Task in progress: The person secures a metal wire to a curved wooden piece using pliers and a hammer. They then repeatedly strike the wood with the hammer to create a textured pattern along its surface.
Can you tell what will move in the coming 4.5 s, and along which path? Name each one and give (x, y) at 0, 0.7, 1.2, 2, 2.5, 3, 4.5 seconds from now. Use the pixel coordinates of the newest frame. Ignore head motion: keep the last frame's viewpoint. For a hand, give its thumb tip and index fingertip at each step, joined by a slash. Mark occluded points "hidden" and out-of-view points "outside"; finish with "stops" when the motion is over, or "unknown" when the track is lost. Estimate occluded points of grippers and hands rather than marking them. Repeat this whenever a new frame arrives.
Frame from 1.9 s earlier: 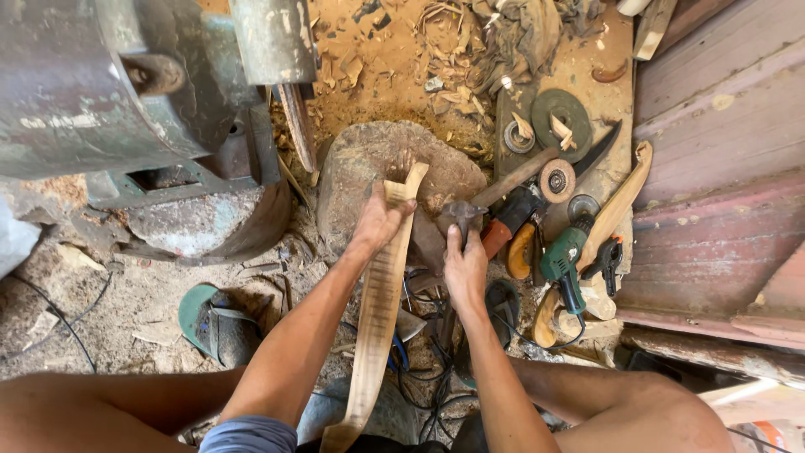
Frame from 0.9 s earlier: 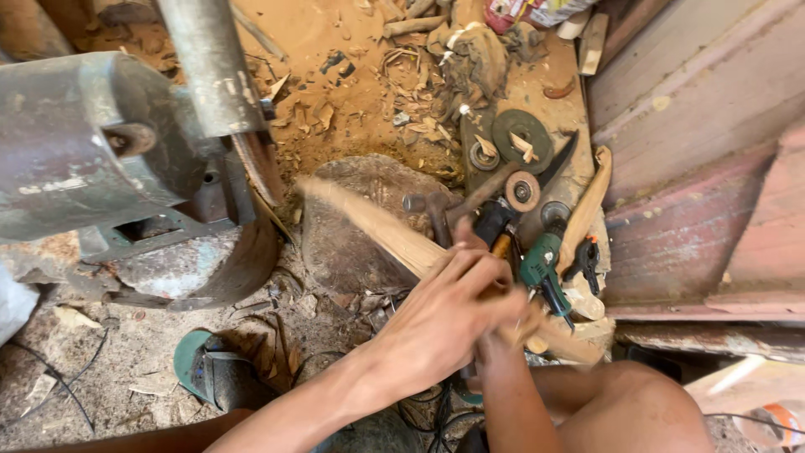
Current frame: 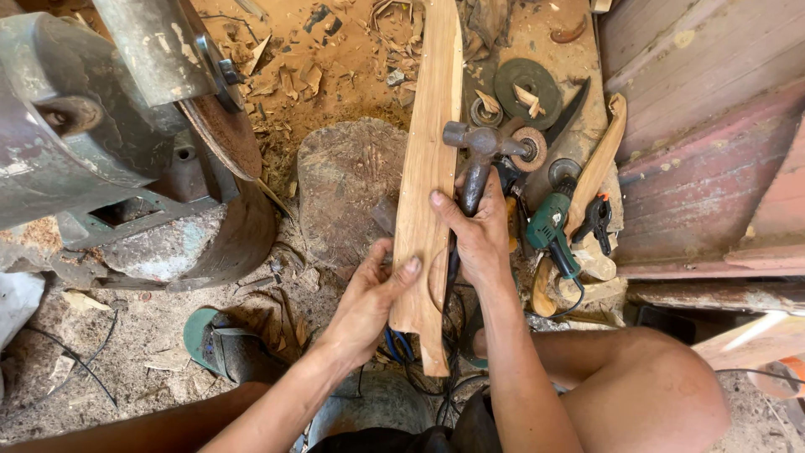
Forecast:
curved wooden knife sheath: (429, 176) (381, 175) (382, 167) (383, 160) (383, 156) (382, 157) (363, 278)
ball-peen hammer with dark metal handle: (477, 174) (434, 221) (428, 218) (409, 224) (420, 215) (418, 218) (443, 222)
left hand: (417, 264)/(407, 246) (368, 225)/(358, 216) (371, 211)/(349, 208) (378, 214)/(355, 213) (376, 214)/(354, 212) (377, 215)/(354, 213) (371, 200)/(360, 182)
right hand: (437, 188)/(457, 187) (422, 223)/(423, 228) (416, 224)/(418, 230) (406, 229)/(414, 230) (408, 224)/(413, 230) (407, 228)/(415, 233) (426, 223)/(427, 227)

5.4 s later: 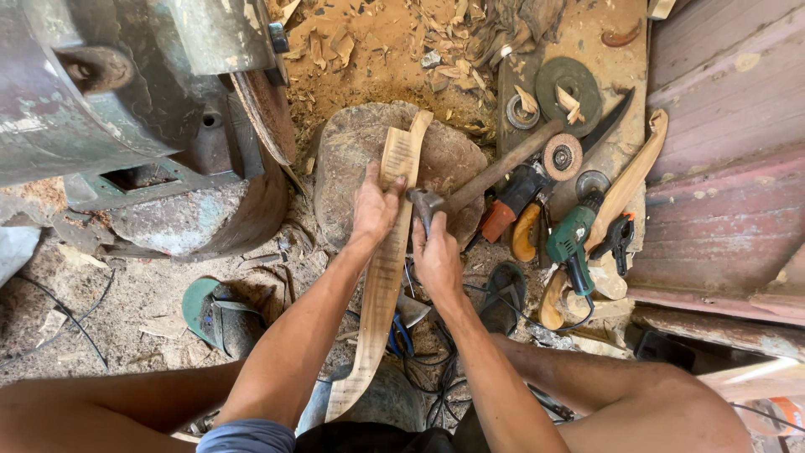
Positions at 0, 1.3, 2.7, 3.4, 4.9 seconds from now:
curved wooden knife sheath: (385, 269) (387, 271) (391, 267) (390, 253) (452, 178)
ball-peen hammer with dark metal handle: (428, 215) (430, 213) (434, 214) (460, 214) (489, 212)
left hand: (401, 179)/(381, 164) (403, 181)/(384, 166) (402, 180)/(381, 165) (415, 209)/(375, 169) (448, 253)/(398, 212)
right hand: (422, 218)/(431, 220) (424, 221)/(434, 222) (424, 225)/(437, 220) (447, 213)/(448, 221) (458, 219)/(471, 215)

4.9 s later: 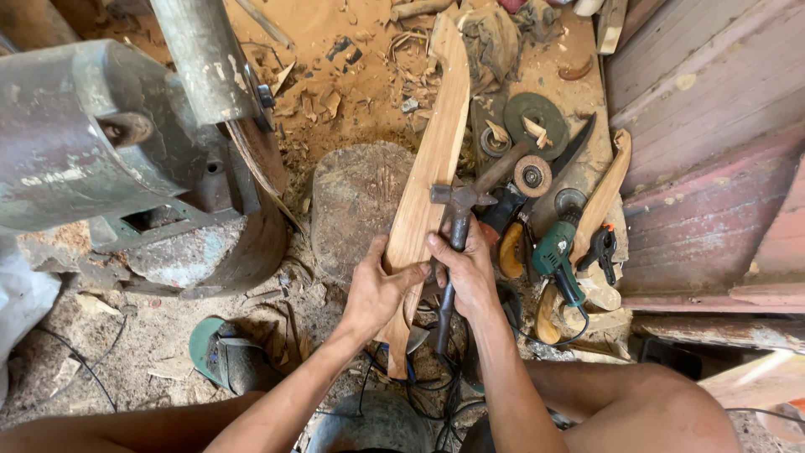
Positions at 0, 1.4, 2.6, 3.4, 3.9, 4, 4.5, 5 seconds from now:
curved wooden knife sheath: (424, 199) (390, 182) (389, 212) (387, 218) (387, 219) (388, 215) (386, 215) (409, 242)
ball-peen hammer with dark metal handle: (459, 226) (423, 237) (431, 236) (422, 238) (422, 241) (417, 238) (436, 236) (448, 232)
left hand: (425, 266)/(380, 233) (384, 214)/(359, 209) (392, 228)/(360, 224) (388, 229)/(363, 223) (389, 229)/(360, 224) (390, 230)/(362, 225) (388, 230)/(368, 218) (355, 204)/(355, 172)
right hand: (432, 235)/(444, 231) (410, 242)/(416, 240) (419, 240)/(425, 238) (412, 239)/(418, 241) (412, 242)/(420, 243) (410, 247)/(420, 247) (428, 235)/(421, 250) (427, 261)/(435, 250)

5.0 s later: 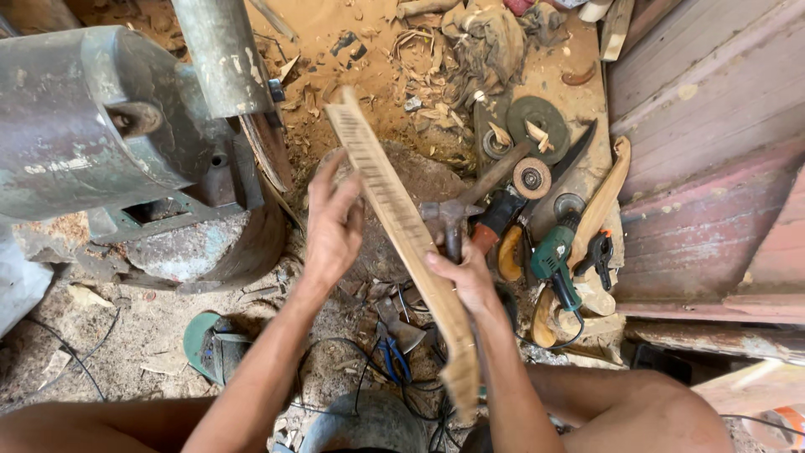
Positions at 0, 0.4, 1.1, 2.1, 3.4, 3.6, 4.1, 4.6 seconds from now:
curved wooden knife sheath: (413, 242) (382, 248) (386, 247) (388, 251) (387, 255) (388, 253) (387, 251) (432, 226)
ball-peen hammer with dark metal handle: (452, 233) (443, 241) (427, 233) (419, 231) (419, 238) (416, 236) (448, 241) (481, 226)
left hand: (361, 202)/(362, 170) (385, 220)/(366, 206) (388, 210)/(370, 200) (386, 213)/(366, 200) (386, 211)/(368, 200) (386, 215)/(369, 204) (392, 212)/(378, 198) (396, 239)/(429, 211)
right hand: (430, 262)/(438, 251) (428, 248)/(429, 254) (416, 235)/(427, 232) (412, 239)/(422, 238) (413, 243)/(420, 245) (412, 246)/(421, 246) (442, 237)/(436, 250) (456, 241)/(461, 233)

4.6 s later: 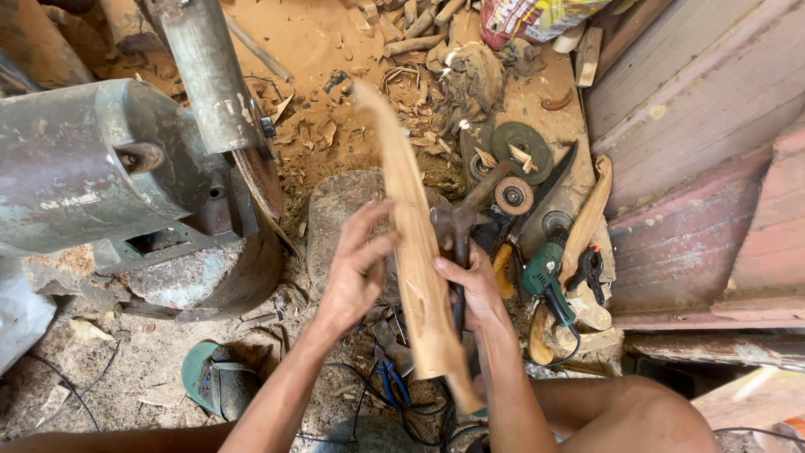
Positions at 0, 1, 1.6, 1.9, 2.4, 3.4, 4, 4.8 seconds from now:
curved wooden knife sheath: (414, 245) (378, 236) (376, 237) (377, 237) (377, 284) stops
ball-peen hammer with dark metal handle: (459, 243) (419, 251) (412, 252) (413, 254) (420, 266) (405, 257) (406, 261) (413, 258)
left hand: (379, 258)/(407, 231) (380, 239)/(360, 223) (379, 239)/(363, 224) (379, 240)/(363, 225) (373, 275)/(370, 284) (380, 243)/(361, 237) stops
right hand: (436, 258)/(441, 251) (409, 256)/(416, 258) (402, 258)/(411, 257) (402, 261)/(408, 260) (393, 274)/(405, 270) (402, 261)/(408, 262) stops

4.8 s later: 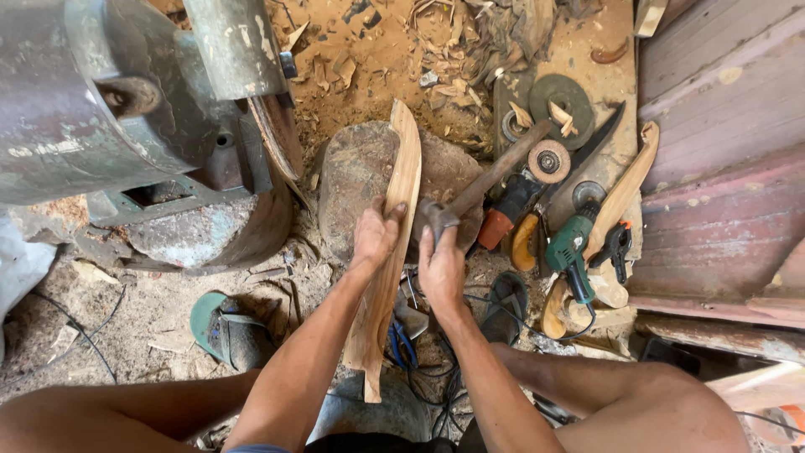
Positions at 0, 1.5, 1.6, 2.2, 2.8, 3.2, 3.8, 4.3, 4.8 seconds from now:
curved wooden knife sheath: (391, 250) (392, 196) (391, 195) (401, 199) (402, 198) (401, 198) (402, 196) (398, 200) (392, 175)
ball-peen hammer with dark metal handle: (438, 225) (462, 227) (460, 223) (429, 223) (430, 223) (434, 223) (437, 222) (444, 220) (442, 238)
left hand: (402, 207)/(380, 197) (394, 193)/(374, 180) (391, 194)/(379, 185) (400, 196)/(378, 186) (399, 196)/(386, 188) (398, 195)/(384, 187) (397, 196)/(382, 186) (394, 198)/(380, 189) (407, 216)/(375, 199)
right hand: (426, 233)/(435, 226) (438, 233)/(447, 229) (442, 226)/(446, 226) (425, 227)/(434, 221) (428, 227)/(436, 222) (426, 226)/(436, 223) (426, 229)/(436, 224) (429, 224)/(429, 230) (412, 251)/(427, 241)

